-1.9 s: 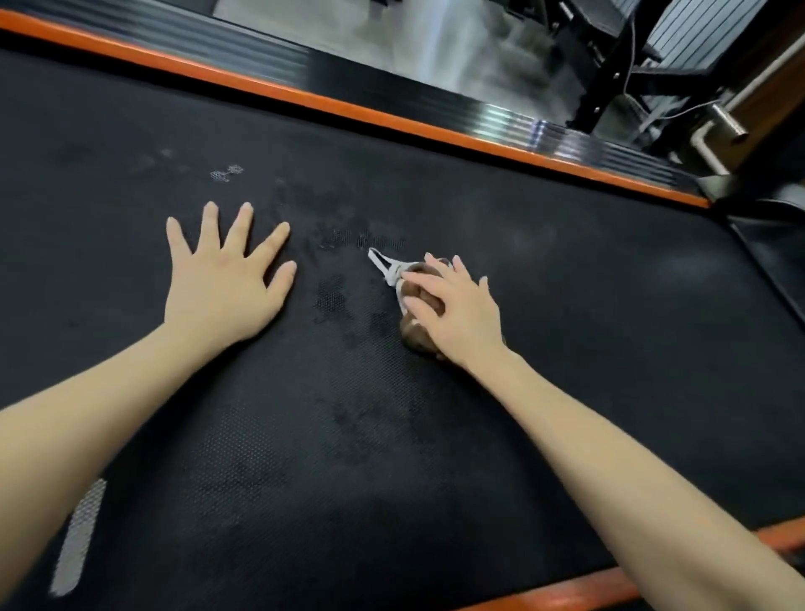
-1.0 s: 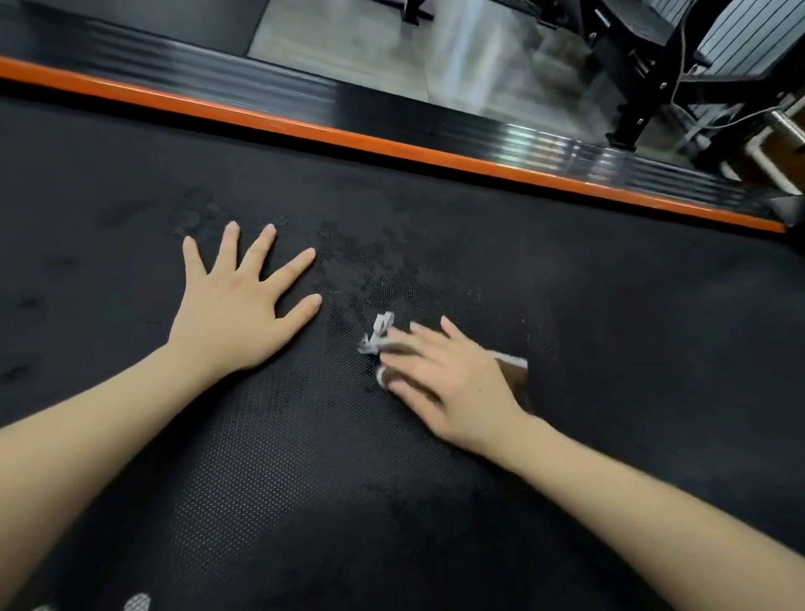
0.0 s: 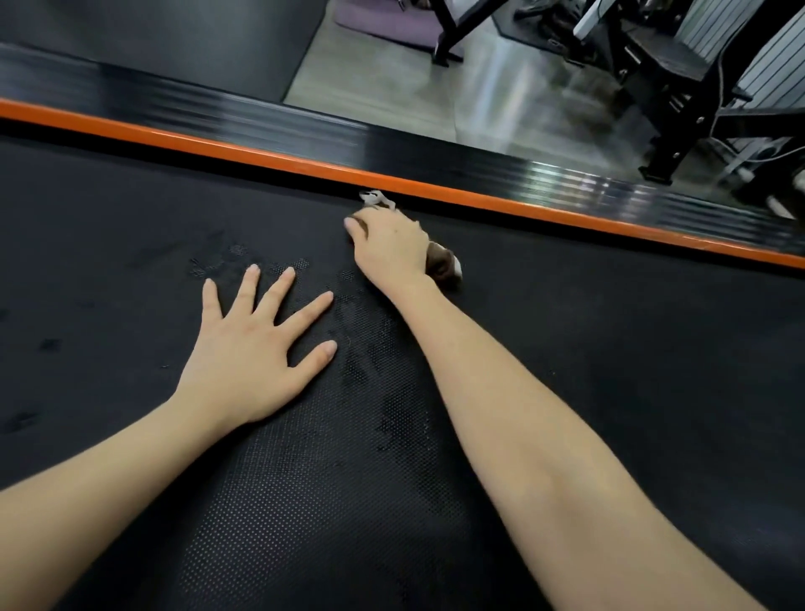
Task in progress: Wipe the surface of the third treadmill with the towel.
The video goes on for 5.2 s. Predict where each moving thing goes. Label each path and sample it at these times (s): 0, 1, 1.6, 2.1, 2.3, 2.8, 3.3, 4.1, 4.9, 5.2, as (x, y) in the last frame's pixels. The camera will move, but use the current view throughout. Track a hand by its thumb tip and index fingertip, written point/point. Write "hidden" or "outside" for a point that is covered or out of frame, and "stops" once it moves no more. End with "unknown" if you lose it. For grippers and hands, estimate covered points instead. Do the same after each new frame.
brown towel with white trim: (409, 242) (457, 502) outside outside outside outside outside (505, 378) (400, 366) outside
left hand: (335, 341)/(327, 288) (277, 487)/(284, 417) (249, 526)/(257, 448) (246, 536)/(258, 452) (242, 528)/(257, 450) (247, 531)/(256, 449) (242, 532)/(254, 453) (235, 564)/(252, 455) (142, 469)/(153, 391) (133, 477)/(147, 394)
right hand: (351, 218)/(356, 221) (399, 517)/(387, 498) outside/(621, 539) outside/(263, 602) outside outside outside (485, 387)/(493, 381) (377, 378)/(380, 361) outside

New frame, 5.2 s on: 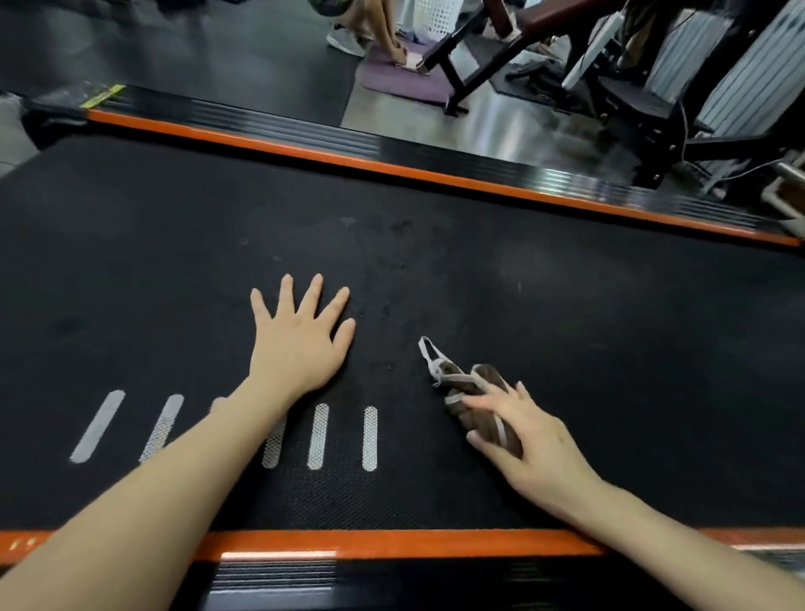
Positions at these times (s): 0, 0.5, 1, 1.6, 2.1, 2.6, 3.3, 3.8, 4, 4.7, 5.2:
brown towel with white trim: (482, 406) (437, 420) (458, 299) (451, 325) (444, 222) (419, 220) (420, 227) (387, 233) (388, 367) (379, 426) (353, 443)
left hand: (352, 318)/(345, 282) (352, 317)/(344, 281) (352, 315)/(345, 283) (352, 256)/(347, 232) (353, 257)/(348, 232) (353, 257)/(348, 231) (354, 255)/(349, 229) (352, 258)/(348, 231) (345, 256)/(346, 234) (283, 351)/(289, 316) (284, 350)/(287, 313)
right hand: (467, 439)/(451, 405) (421, 452)/(416, 424) (445, 278)/(456, 263) (409, 351)/(406, 318) (412, 219)/(443, 209) (399, 226)/(407, 205) (403, 235)/(405, 215) (366, 237)/(374, 219) (384, 391)/(366, 351) (382, 469)/(349, 417) (358, 489)/(322, 452)

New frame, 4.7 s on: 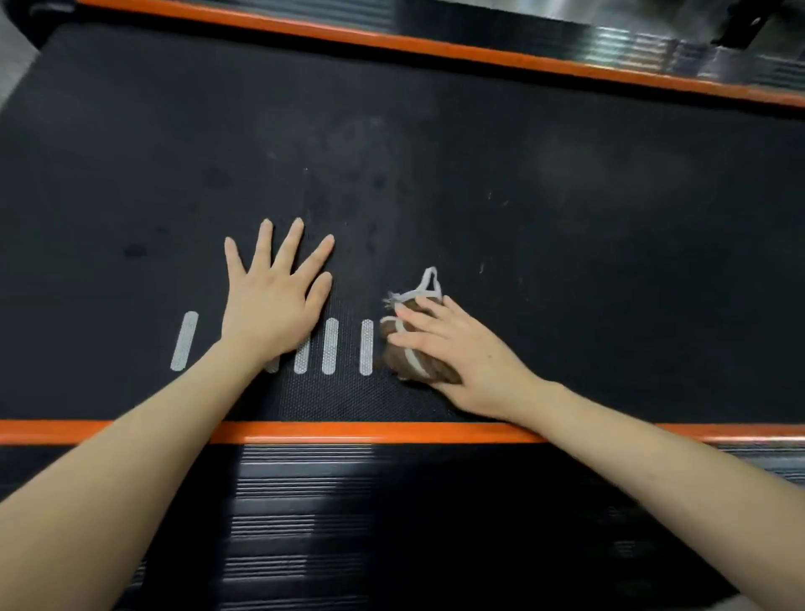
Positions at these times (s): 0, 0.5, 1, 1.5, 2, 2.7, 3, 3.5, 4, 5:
brown towel with white trim: (419, 340) (397, 355) (400, 376) (536, 265) (440, 290) (378, 139) (373, 117) (374, 113) (337, 86) (357, 350)
left hand: (327, 274)/(327, 237) (328, 272)/(325, 234) (329, 272)/(325, 232) (328, 272)/(326, 236) (301, 234)/(298, 217) (298, 195)/(294, 161) (299, 198)/(294, 169) (298, 199)/(293, 173) (298, 200)/(293, 176) (290, 198)/(283, 170)
right hand: (422, 374)/(392, 333) (403, 392)/(371, 362) (388, 406)/(367, 393) (505, 318)/(504, 236) (407, 335)/(414, 268) (366, 152)/(356, 138) (363, 122)/(352, 114) (378, 118)/(363, 105) (321, 93)/(310, 79) (353, 385)/(322, 374)

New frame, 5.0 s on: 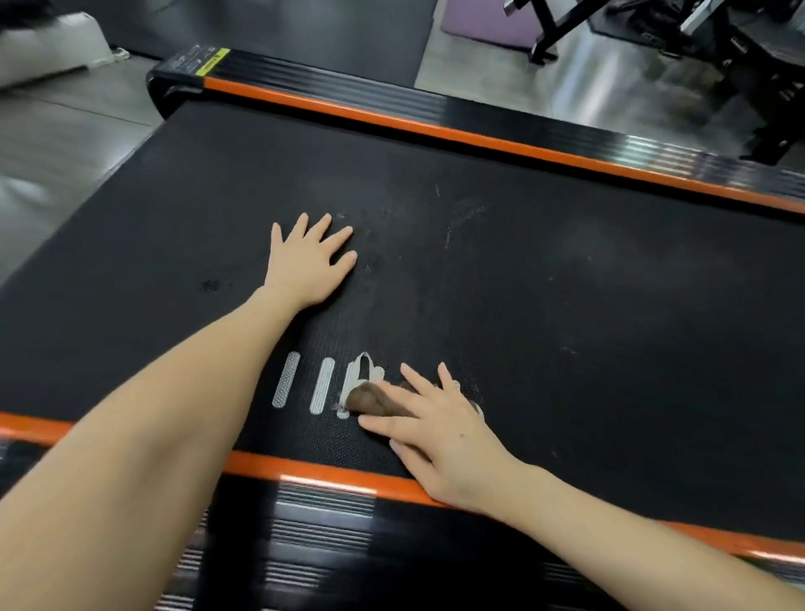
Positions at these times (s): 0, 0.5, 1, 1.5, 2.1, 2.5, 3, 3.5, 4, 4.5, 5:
brown towel with white trim: (400, 402) (481, 413) (499, 324) (383, 407) (358, 375) (383, 250) (360, 216) (362, 188) (322, 227) (373, 157) (340, 165)
left hand: (352, 253)/(348, 228) (466, 382)/(466, 352) (451, 317)/(483, 275) (300, 390)/(352, 388) (294, 226)/(298, 197) (295, 227)/(299, 197) (293, 227)/(299, 201) (258, 175)/(261, 152) (254, 171)/(257, 149) (249, 171)/(255, 150) (255, 177)/(255, 153)
right hand: (394, 437)/(362, 422) (471, 412)/(469, 382) (533, 285)/(525, 282) (380, 454)/(356, 386) (322, 408)/(331, 368) (351, 253)/(366, 241) (333, 214)/(343, 208) (322, 198)/(337, 179) (298, 236)/(309, 231) (367, 160)/(378, 151) (312, 173)/(328, 174)

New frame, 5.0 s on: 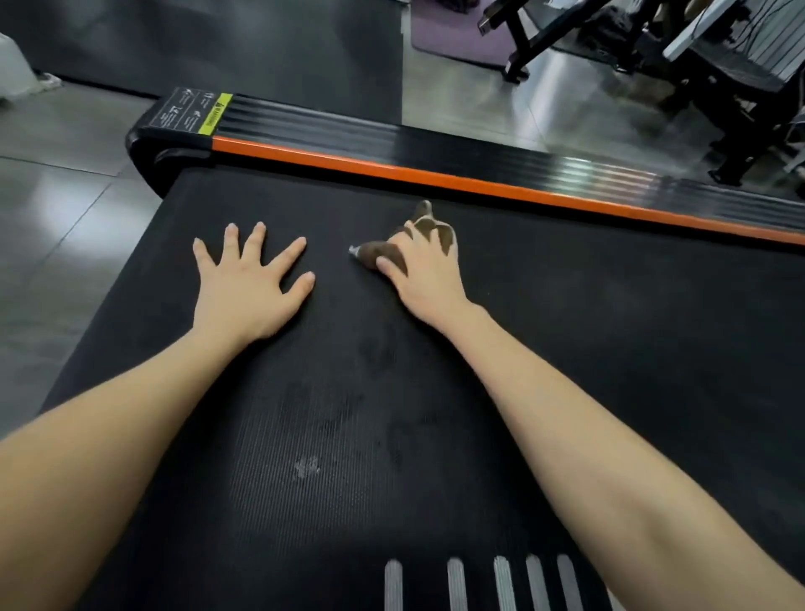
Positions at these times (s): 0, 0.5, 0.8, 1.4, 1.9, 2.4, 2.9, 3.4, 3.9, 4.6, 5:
brown towel with white trim: (409, 246) (408, 350) (515, 505) outside outside (259, 461) (306, 524) (336, 318) (355, 340) (310, 441) (346, 285)
left hand: (310, 275)/(300, 238) (268, 439)/(269, 385) (256, 463)/(256, 406) (253, 469)/(251, 409) (254, 474)/(253, 412) (107, 423)/(114, 370) (171, 435)/(159, 374) (170, 436)/(153, 376) (194, 377)/(172, 341) (193, 387)/(174, 345) (186, 278)/(150, 250)
right hand: (378, 260)/(390, 255) (374, 371)/(386, 356) (497, 577)/(492, 522) outside/(625, 590) outside/(455, 605) (208, 516)/(226, 459) (293, 590)/(279, 543) (304, 338)/(308, 303) (316, 370)/(327, 330) (262, 464)/(281, 426) (312, 291)/(325, 269)

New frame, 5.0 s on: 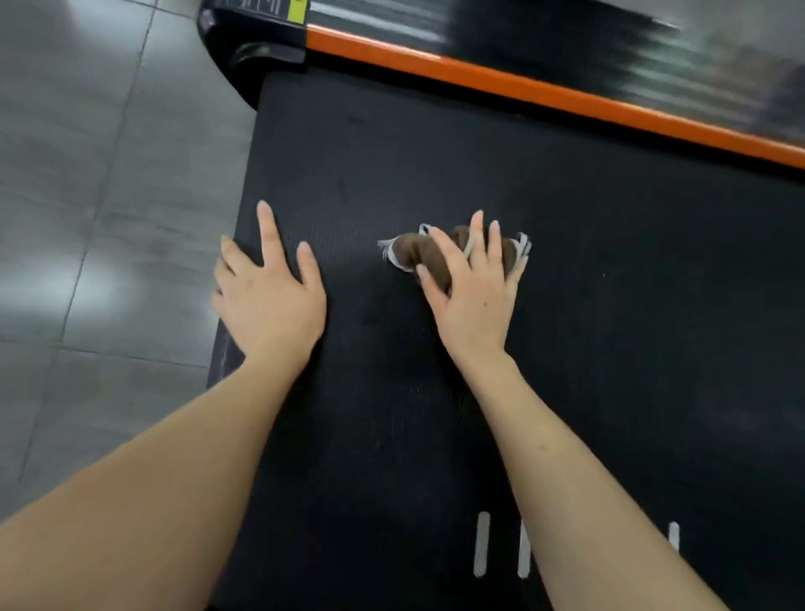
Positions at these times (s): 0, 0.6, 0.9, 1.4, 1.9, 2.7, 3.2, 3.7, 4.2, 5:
brown towel with white trim: (455, 256) (528, 176) (540, 147) (459, 134) (408, 304) (331, 468) (379, 444) (402, 375) (375, 452) (485, 558)
left hand: (302, 247)/(261, 207) (301, 251)/(261, 221) (301, 249)/(261, 220) (303, 249)/(263, 219) (289, 251)/(258, 207) (233, 371)/(235, 326) (204, 368)/(208, 324) (263, 366)/(256, 319) (262, 365)/(260, 319) (189, 429)/(202, 375)
right hand: (424, 267)/(435, 234) (483, 169)/(522, 155) (516, 167)/(536, 139) (434, 153)/(453, 106) (387, 340)/(368, 283) (296, 496)/(304, 429) (423, 429)/(442, 378) (351, 369)/(354, 329) (337, 502)/(317, 464) (455, 571)/(424, 521)

